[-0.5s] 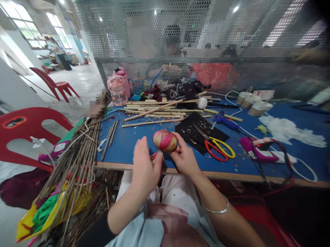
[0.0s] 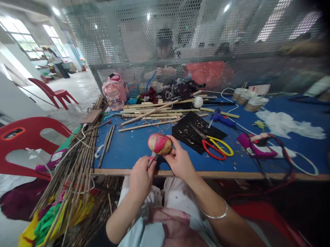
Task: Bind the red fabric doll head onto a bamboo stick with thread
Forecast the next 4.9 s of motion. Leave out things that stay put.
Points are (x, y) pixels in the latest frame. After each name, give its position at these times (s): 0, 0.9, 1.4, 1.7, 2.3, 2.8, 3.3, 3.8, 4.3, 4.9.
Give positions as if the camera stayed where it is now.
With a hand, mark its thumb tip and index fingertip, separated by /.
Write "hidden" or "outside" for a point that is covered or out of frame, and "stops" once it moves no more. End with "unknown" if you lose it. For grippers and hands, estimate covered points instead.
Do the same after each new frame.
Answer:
red patterned fabric doll head on bamboo stick: (159, 145) (155, 147) (163, 150) (165, 147) (162, 145) (165, 142) (180, 167) (154, 144) (169, 152) (162, 137)
gray binding thread: (154, 156) (149, 164) (158, 162) (159, 157) (158, 154) (157, 151) (162, 172) (150, 161) (160, 165) (161, 145)
left hand: (154, 162)/(153, 162) (150, 167)/(154, 174) (155, 166)/(158, 175) (157, 159)/(161, 167) (158, 165)/(152, 149) (154, 161)/(154, 155) (157, 179)/(163, 184) (148, 161)/(150, 167) (153, 169)/(158, 177) (153, 146)/(155, 141)
right hand: (163, 153)/(166, 137) (154, 171)/(157, 173) (166, 164)/(165, 163) (165, 158)/(170, 136) (162, 155)/(168, 137) (165, 152)/(174, 136) (163, 147)/(165, 148) (159, 173)/(158, 177) (165, 169)/(162, 159) (161, 148)/(165, 124)

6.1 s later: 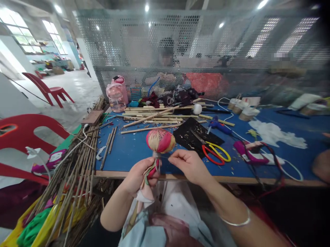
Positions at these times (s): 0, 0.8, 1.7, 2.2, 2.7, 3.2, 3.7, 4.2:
red patterned fabric doll head on bamboo stick: (160, 143) (171, 140) (185, 157) (158, 141) (179, 155) (165, 150) (168, 138) (159, 151)
gray binding thread: (162, 157) (166, 150) (176, 170) (162, 153) (168, 168) (157, 163) (160, 150) (170, 134)
left hand: (154, 157)/(157, 164) (157, 166)/(154, 156) (174, 174)/(171, 186) (153, 156)/(155, 167) (162, 164)/(164, 184) (152, 166)/(152, 180) (153, 153)/(148, 141) (154, 174)/(156, 179)
right hand: (169, 157)/(168, 161) (174, 150)/(174, 132) (164, 146)/(164, 147) (172, 153)/(172, 159) (168, 148)/(160, 144) (169, 167)/(162, 138) (170, 149)/(172, 129) (168, 149)/(170, 155)

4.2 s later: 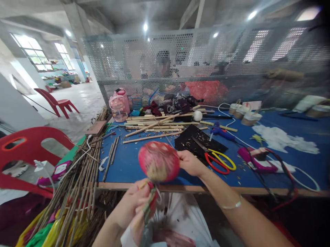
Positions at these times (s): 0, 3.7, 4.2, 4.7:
red patterned fabric doll head on bamboo stick: (158, 163) hidden hidden (143, 167)
long gray thread strand: hidden (160, 121) (188, 119) (183, 136)
right hand: (168, 160)/(171, 165) (158, 122)/(161, 122) (165, 37)/(166, 42) (184, 144)/(182, 134)

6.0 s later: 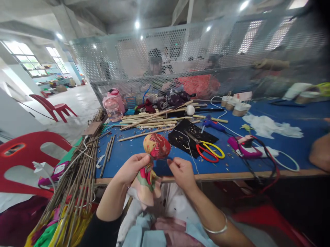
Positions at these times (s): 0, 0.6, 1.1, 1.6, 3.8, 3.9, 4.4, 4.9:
red patterned fabric doll head on bamboo stick: (156, 148) (150, 143) (156, 148) (148, 138) (112, 154) (115, 156) (131, 159) (137, 188)
gray binding thread: (161, 160) (156, 159) (153, 160) (152, 151) (124, 152) (127, 155) (140, 153) (142, 159)
left hand: (151, 156)/(152, 165) (142, 147)/(149, 158) (150, 152)/(154, 162) (147, 146)/(149, 153) unknown
right hand: (168, 159)/(177, 171) (160, 160)/(169, 171) (159, 157)/(160, 162) (155, 151)/(159, 153) (155, 153)/(143, 137) (144, 152)/(134, 140) (163, 151)/(158, 149) (182, 136)/(180, 123)

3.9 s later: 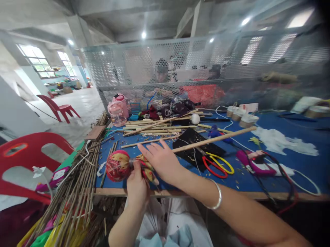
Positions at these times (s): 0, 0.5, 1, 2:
red patterned fabric doll head on bamboo stick: (119, 166) (134, 169) (141, 205) (153, 207)
red and yellow handled scissors: (212, 161) (212, 161) (212, 161) (220, 205)
gray binding thread: (131, 165) (145, 163) (146, 170) (151, 188)
left hand: (136, 160)/(144, 163) (140, 189)/(134, 168) (154, 176)/(155, 180) (154, 176)/(157, 177)
right hand: (150, 163)/(140, 150) (169, 163)/(163, 160) (191, 149)/(188, 135) (212, 201)/(202, 191)

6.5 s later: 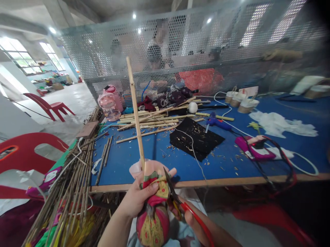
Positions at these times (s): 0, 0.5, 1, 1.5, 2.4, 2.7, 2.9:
red patterned fabric doll head on bamboo stick: (153, 225) (150, 232) (150, 229) (146, 230) (145, 222) (144, 221) (147, 229)
red and yellow handled scissors: (180, 206) (178, 211) (183, 207) (187, 202) (173, 179) (180, 165) (184, 159)
gray binding thread: (151, 209) (146, 212) (149, 212) (147, 217) hidden hidden hidden
left hand: (160, 184)/(164, 173) (157, 187)/(162, 177) (161, 186)/(165, 182) (160, 192)/(165, 178) (156, 169)/(165, 168) (150, 166)/(161, 172) (160, 176)/(172, 175)
right hand: (185, 211)/(169, 204) (191, 210)/(175, 223) unknown

